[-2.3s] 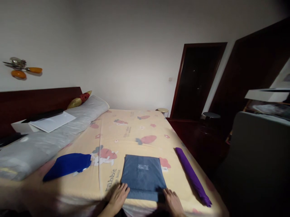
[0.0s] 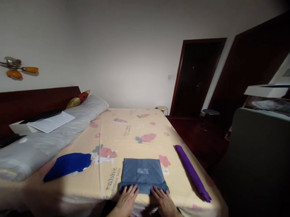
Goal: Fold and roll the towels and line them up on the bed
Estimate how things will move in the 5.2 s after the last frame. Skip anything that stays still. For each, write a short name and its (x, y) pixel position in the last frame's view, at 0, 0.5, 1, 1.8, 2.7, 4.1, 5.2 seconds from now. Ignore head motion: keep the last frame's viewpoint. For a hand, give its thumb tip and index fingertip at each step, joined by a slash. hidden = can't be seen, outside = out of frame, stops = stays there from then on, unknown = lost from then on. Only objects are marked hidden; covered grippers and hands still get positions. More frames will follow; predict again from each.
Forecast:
gray-blue towel with white lettering: (143, 177) (143, 176) (143, 180) (143, 182) (143, 182) (143, 180) (142, 185)
left hand: (133, 204)/(139, 189) (123, 189)/(128, 184) (123, 190)/(128, 186) (123, 189)/(128, 183) (135, 201)/(143, 192) (120, 188)/(128, 180) (128, 200)/(141, 186)
right hand: (163, 209)/(151, 189) (171, 196)/(161, 185) (168, 196)/(163, 190) (172, 193)/(163, 185) (159, 211)/(145, 191) (167, 191)/(162, 186) (160, 216)/(146, 191)

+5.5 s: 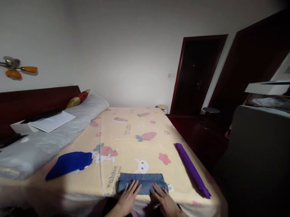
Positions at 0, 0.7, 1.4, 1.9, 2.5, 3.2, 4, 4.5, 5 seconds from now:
gray-blue towel with white lettering: (143, 183) (143, 185) (142, 184) (141, 184) (142, 185) (141, 187) (142, 187) (146, 182) (145, 176)
left hand: (130, 202)/(141, 185) (124, 191)/(132, 181) (125, 193)/(132, 178) (131, 196)/(141, 183) (123, 189)/(131, 179) (123, 190)/(129, 179) (122, 194)/(129, 181) unknown
right hand: (166, 211)/(150, 189) (167, 193)/(160, 185) (166, 195)/(157, 180) (161, 205)/(146, 187) (169, 193)/(154, 181) (165, 193)/(156, 181) (165, 196)/(157, 187) (156, 176)/(152, 170) (149, 165)/(147, 161)

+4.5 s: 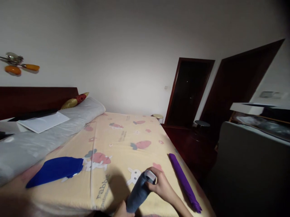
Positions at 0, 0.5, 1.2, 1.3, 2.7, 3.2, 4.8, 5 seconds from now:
gray-blue towel with white lettering: (140, 192) (140, 185) (173, 171) (173, 173) (174, 162) stops
royal blue towel: (57, 169) (57, 169) (57, 169) (57, 169) (77, 165) (129, 160) (155, 179) (155, 178)
right hand: (151, 185)/(147, 179) (144, 174)/(142, 169) (180, 189)/(182, 187) (181, 194)/(182, 192) (175, 176)/(176, 174) (150, 182)/(147, 174) (187, 166)/(187, 167) (187, 165)/(187, 166)

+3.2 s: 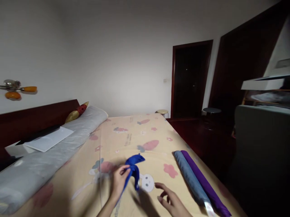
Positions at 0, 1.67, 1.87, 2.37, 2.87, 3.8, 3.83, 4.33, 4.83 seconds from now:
royal blue towel: (133, 169) (164, 190) (164, 188) (170, 191) (170, 188) (142, 194) (142, 195) (141, 215) (140, 188)
right hand: (159, 192)/(156, 182) (200, 166)/(200, 167) (200, 166)/(200, 166) (205, 166)/(204, 168) (209, 169)/(209, 171) (202, 173)/(205, 176) (202, 173)/(206, 177) (211, 189)/(213, 192) (187, 159)/(187, 159)

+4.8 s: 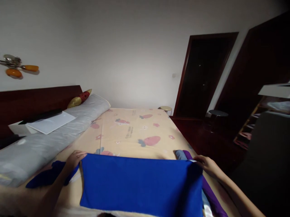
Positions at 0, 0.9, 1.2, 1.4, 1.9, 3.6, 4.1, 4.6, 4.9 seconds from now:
royal blue towel: (141, 184) (134, 164) (134, 176) (135, 178) (135, 182) stops
left hand: (86, 151)/(85, 153) (84, 177)/(87, 178) unknown

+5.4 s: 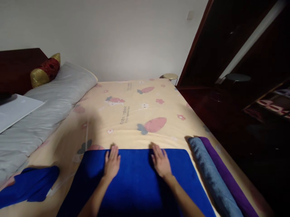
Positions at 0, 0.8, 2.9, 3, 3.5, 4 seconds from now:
royal blue towel: (137, 184) (137, 184) (139, 185) (140, 184) (139, 182) outside
left hand: (118, 157)/(118, 147) (112, 160)/(110, 150) (134, 151)/(135, 149) (134, 151)/(134, 150) (132, 144)/(131, 146) (96, 148)/(99, 146)
right hand: (153, 157)/(153, 147) (158, 164)/(163, 153) (121, 172)/(121, 165) (122, 158)/(121, 152) unknown

